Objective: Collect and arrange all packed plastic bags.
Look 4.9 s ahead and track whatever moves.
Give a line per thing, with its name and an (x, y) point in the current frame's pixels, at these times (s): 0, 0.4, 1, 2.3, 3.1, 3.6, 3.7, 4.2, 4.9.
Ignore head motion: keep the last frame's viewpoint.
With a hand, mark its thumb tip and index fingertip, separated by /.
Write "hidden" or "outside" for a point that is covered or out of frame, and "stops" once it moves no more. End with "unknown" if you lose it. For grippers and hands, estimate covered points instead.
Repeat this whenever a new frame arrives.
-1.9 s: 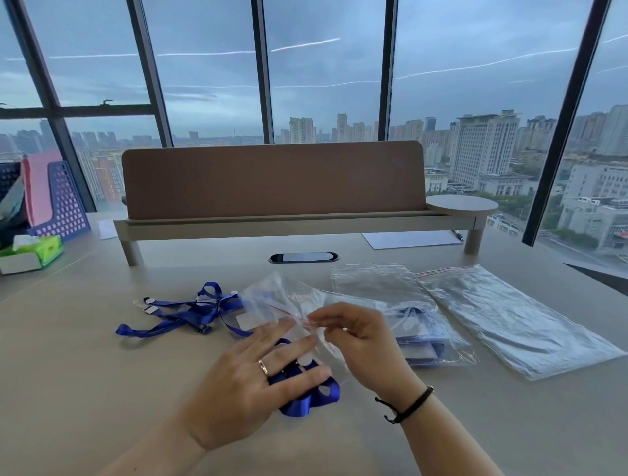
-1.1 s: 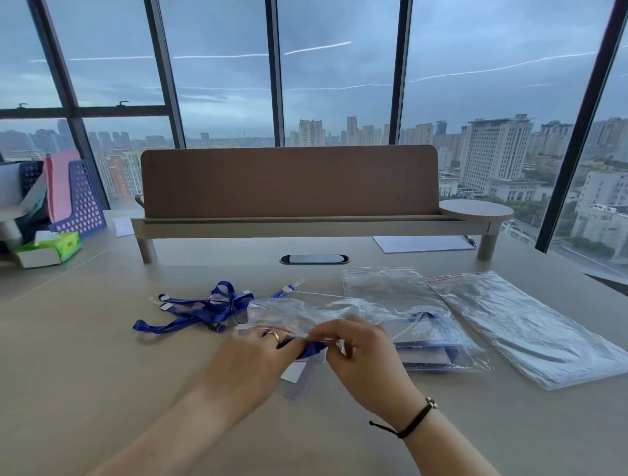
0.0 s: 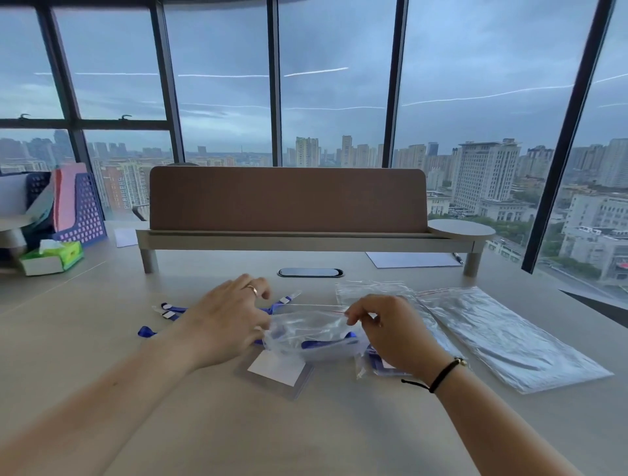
clear zip bag: (312, 334) (310, 335) (318, 321) (394, 293) (387, 316) (379, 318) stops
blue lanyard with badge holder: (326, 345) (317, 346) (342, 415) (409, 346) (408, 338) stops
blue lanyard: (241, 309) (241, 309) (241, 309) (241, 309) (241, 309) (241, 309) (241, 309) (242, 324) (249, 338)
left hand: (264, 330)/(260, 332) (254, 309)/(257, 316) (252, 216)/(248, 192) (350, 255)/(359, 254) (353, 322)/(345, 305) (248, 338)/(256, 326) (243, 350)/(250, 330) (244, 345)/(252, 335) (229, 344)/(231, 341)
right hand: (368, 314)/(349, 328) (354, 346)/(358, 353) (393, 226)/(402, 199) (429, 291)/(429, 286) (402, 300)/(409, 292) (263, 374)/(276, 347) (254, 381)/(275, 356) (253, 360)/(263, 329) (273, 357)/(275, 349)

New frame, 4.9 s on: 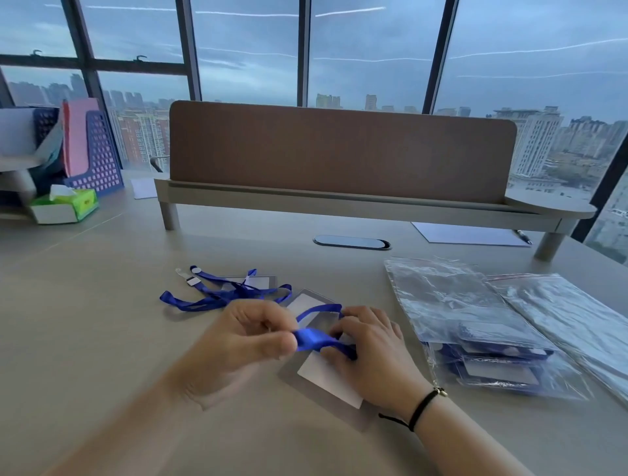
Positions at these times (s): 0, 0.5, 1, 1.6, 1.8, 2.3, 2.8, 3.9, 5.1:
blue lanyard: (314, 336) (291, 315) (320, 339) (292, 327) (282, 330) (276, 336) (265, 334) (286, 303) (514, 277)
clear badge holder with white card: (329, 378) (329, 378) (329, 378) (329, 378) (329, 378) (329, 378) (333, 370) (304, 330) (508, 299)
left hand: (297, 352)/(292, 341) (244, 280)/(248, 281) (335, 369)/(327, 296) (305, 322)/(303, 337) (280, 312)/(288, 320) (273, 294)/(279, 307) (253, 293)/(271, 299) (296, 320)/(306, 293) (504, 285)/(509, 262)
right hand: (326, 348)/(327, 337) (324, 323)/(331, 340) (309, 331)/(314, 336) (339, 290)/(333, 309) (317, 325)/(317, 332) (293, 363)/(296, 344) (321, 404)/(347, 351) (311, 338)/(320, 340) (589, 297)/(580, 298)

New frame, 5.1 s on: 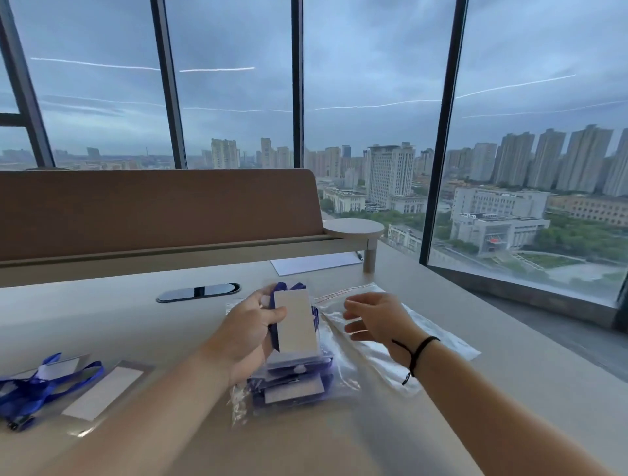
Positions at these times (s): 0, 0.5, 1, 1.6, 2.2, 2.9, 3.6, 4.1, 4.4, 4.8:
blue lanyard: (286, 304) (294, 297) (290, 294) (287, 288) (276, 287) (226, 256) outside outside outside outside
clear badge holder with white card: (295, 322) (303, 305) (298, 301) (296, 295) (286, 294) (229, 263) outside outside outside outside
clear zip bag: (397, 348) (397, 348) (379, 345) (375, 335) (375, 328) (335, 285) outside outside outside outside
left hand: (281, 313)/(288, 291) (293, 303)/(302, 294) (289, 302)/(298, 293) (287, 295)/(297, 287) (277, 294)/(286, 286) (225, 259)/(243, 250) outside outside/(8, 436) outside/(15, 464) outside/(44, 474)
right hand: (347, 306)/(344, 308) (357, 292)/(340, 281) (345, 296)/(343, 294) (346, 278)/(348, 284) (347, 268)/(350, 271) (313, 231)/(313, 237) outside outside outside outside

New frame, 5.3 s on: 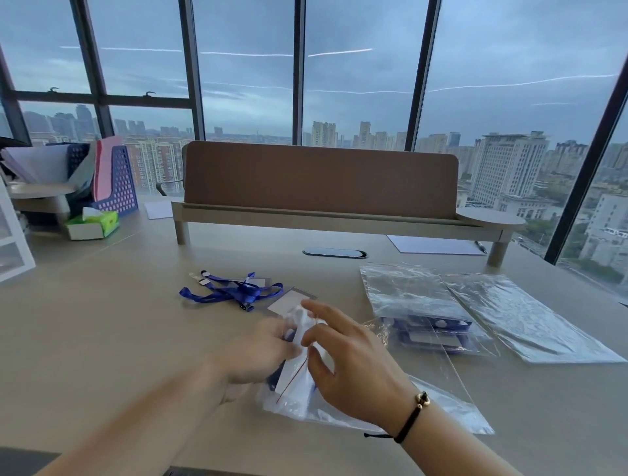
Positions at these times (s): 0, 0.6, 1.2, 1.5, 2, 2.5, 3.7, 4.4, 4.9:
blue lanyard: (279, 368) (311, 338) (335, 370) (313, 367) (340, 357) (328, 358) (411, 292) (419, 319) (408, 308)
clear badge holder with white card: (296, 368) (330, 352) (348, 391) (310, 391) (358, 377) (341, 378) (429, 308) (426, 327) hidden
clear zip bag: (368, 393) (352, 354) (347, 349) (326, 347) (349, 287) (342, 291) (410, 260) (413, 301) (407, 292)
left hand: (298, 352)/(307, 359) (347, 271)/(340, 306) (324, 249)/(314, 250) (310, 244)/(293, 240) (279, 196)/(280, 195) (277, 204)/(277, 188) (373, 231)/(376, 235) (394, 290)/(390, 295) (340, 277)/(340, 276)
right hand: (310, 347)/(304, 348) (355, 299)/(353, 297) (365, 250)/(379, 257) (402, 275)/(404, 275) (420, 194)/(423, 189) (423, 211)/(426, 192) (451, 244)/(447, 250) (425, 295)/(437, 284) (375, 256)/(384, 251)

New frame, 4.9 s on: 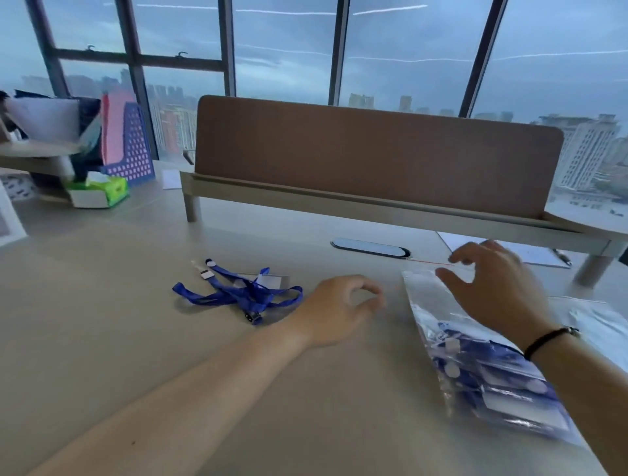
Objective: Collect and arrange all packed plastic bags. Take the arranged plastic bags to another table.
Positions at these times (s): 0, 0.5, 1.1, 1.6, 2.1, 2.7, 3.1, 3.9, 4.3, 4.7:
blue lanyard: (234, 283) (229, 284) (231, 299) (242, 319) (256, 327) (270, 352) (312, 339) (385, 280) (440, 344) (387, 324)
left hand: (384, 297)/(383, 293) (184, 291)/(199, 278) (209, 306)/(228, 285) (185, 288)/(199, 302) (206, 295)/(214, 302) (248, 274)/(259, 270) (300, 247)/(310, 233) (253, 240)/(257, 231) (500, 341)/(487, 311) (398, 338)/(409, 361)
right hand: (438, 269)/(449, 263) (234, 303)/(243, 295) (213, 318)/(222, 306) (239, 345)/(273, 338) (261, 361)/(282, 356) (251, 283)/(258, 267) (305, 265)/(293, 292) (464, 304)/(439, 340) (471, 277)/(444, 305) (461, 296)/(453, 307)

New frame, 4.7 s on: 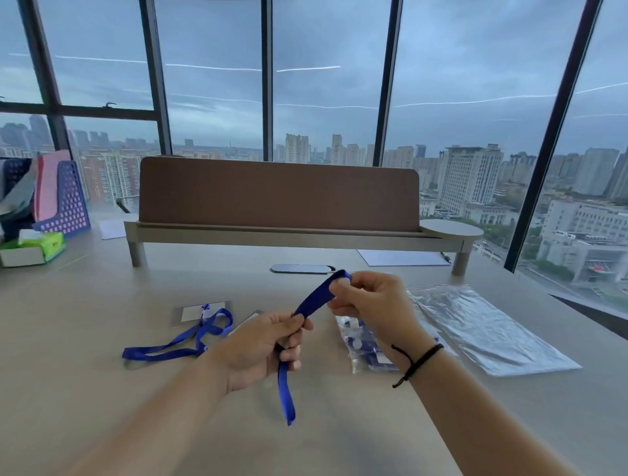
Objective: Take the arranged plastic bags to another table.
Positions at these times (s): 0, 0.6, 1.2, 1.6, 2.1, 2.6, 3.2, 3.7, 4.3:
blue lanyard: (302, 314) (223, 335) (218, 337) (221, 337) (268, 309) (341, 310) (399, 306) (386, 312) (381, 303)
clear badge holder with white card: (245, 322) (245, 322) (256, 332) (261, 326) (268, 344) (347, 338) (408, 287) (392, 293) (386, 284)
clear zip bag: (491, 329) (491, 329) (491, 329) (491, 329) (491, 329) (491, 329) (491, 329) (491, 329) (467, 329)
left hand: (305, 318)/(313, 331) (217, 297)/(219, 313) (215, 306)/(227, 324) (218, 314)/(230, 316) (270, 316)/(286, 314) (346, 335)/(358, 314) (403, 286)/(408, 277) (386, 294)/(394, 288) (381, 284)/(389, 277)
right hand: (335, 282)/(332, 290) (252, 348)/(239, 343) (230, 351)/(276, 319) (265, 320)/(270, 306) (266, 322)/(282, 312) (339, 316)/(361, 306) (456, 278)/(455, 286) (450, 290)/(430, 278) (460, 280)/(457, 282)

